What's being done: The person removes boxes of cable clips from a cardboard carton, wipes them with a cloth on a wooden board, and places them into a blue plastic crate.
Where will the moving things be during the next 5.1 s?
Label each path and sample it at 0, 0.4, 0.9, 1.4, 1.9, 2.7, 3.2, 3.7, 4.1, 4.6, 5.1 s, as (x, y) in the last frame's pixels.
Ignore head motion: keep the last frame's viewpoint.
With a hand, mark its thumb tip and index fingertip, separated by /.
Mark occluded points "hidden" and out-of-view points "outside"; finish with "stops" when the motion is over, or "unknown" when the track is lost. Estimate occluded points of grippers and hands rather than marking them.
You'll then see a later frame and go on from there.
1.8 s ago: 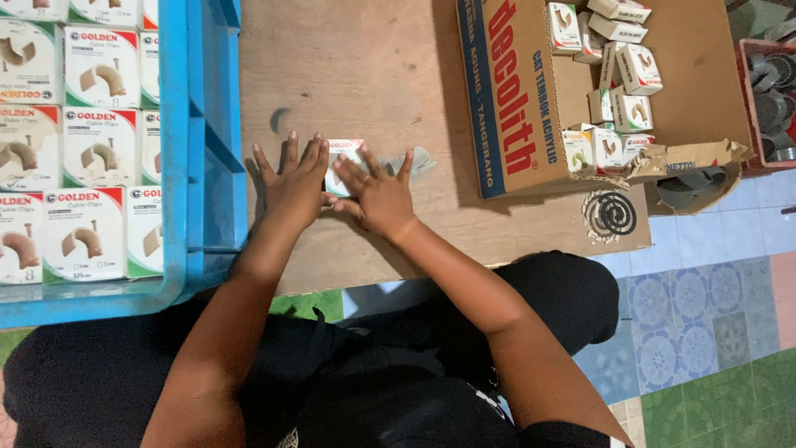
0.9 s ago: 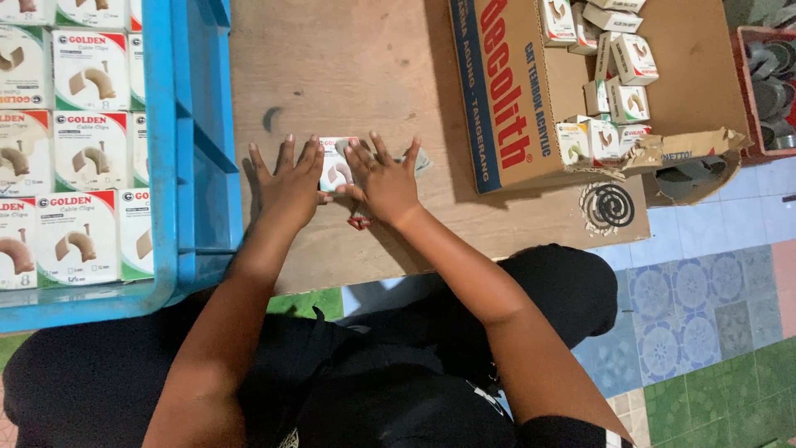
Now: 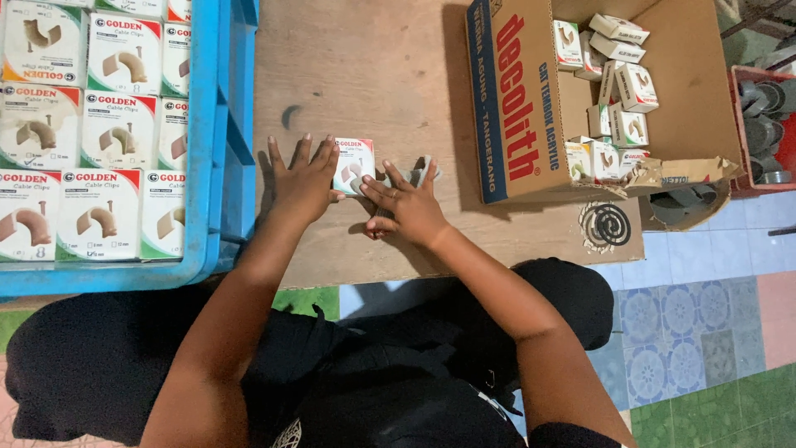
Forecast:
right hand: (365, 227)/(364, 189) (372, 215)/(360, 185) (335, 177)/(339, 143) (341, 195)/(350, 153) (335, 215)/(345, 170) (347, 184)/(359, 148) (347, 178)/(362, 141) (345, 229)/(334, 190) (346, 229)/(338, 191) (335, 201)/(343, 164) (345, 187)/(350, 156)

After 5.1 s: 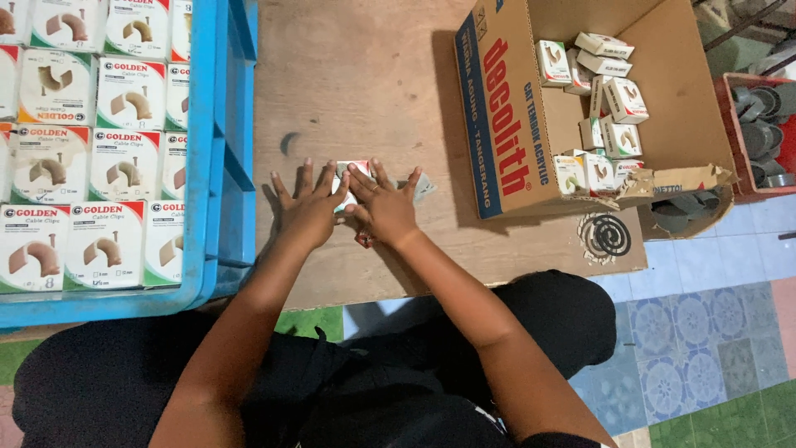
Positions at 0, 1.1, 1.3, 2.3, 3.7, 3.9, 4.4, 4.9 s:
right hand: (344, 209)/(347, 179) (352, 207)/(357, 173) (354, 237)/(359, 201) (339, 198)/(344, 167) (362, 212)/(369, 182) (357, 232)/(366, 192) (339, 251)/(343, 211) (338, 206)/(342, 173)

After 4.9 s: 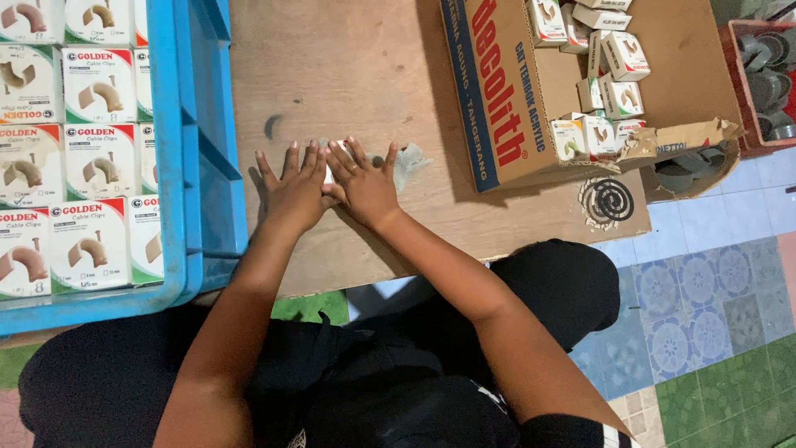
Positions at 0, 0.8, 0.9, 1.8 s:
left hand: (334, 196)/(319, 151) (337, 199)/(323, 158) (337, 199)/(322, 155) (325, 161)/(330, 144)
right hand: (323, 187)/(326, 153) (353, 203)/(347, 136) (359, 208)/(345, 144) (363, 163)/(369, 130)

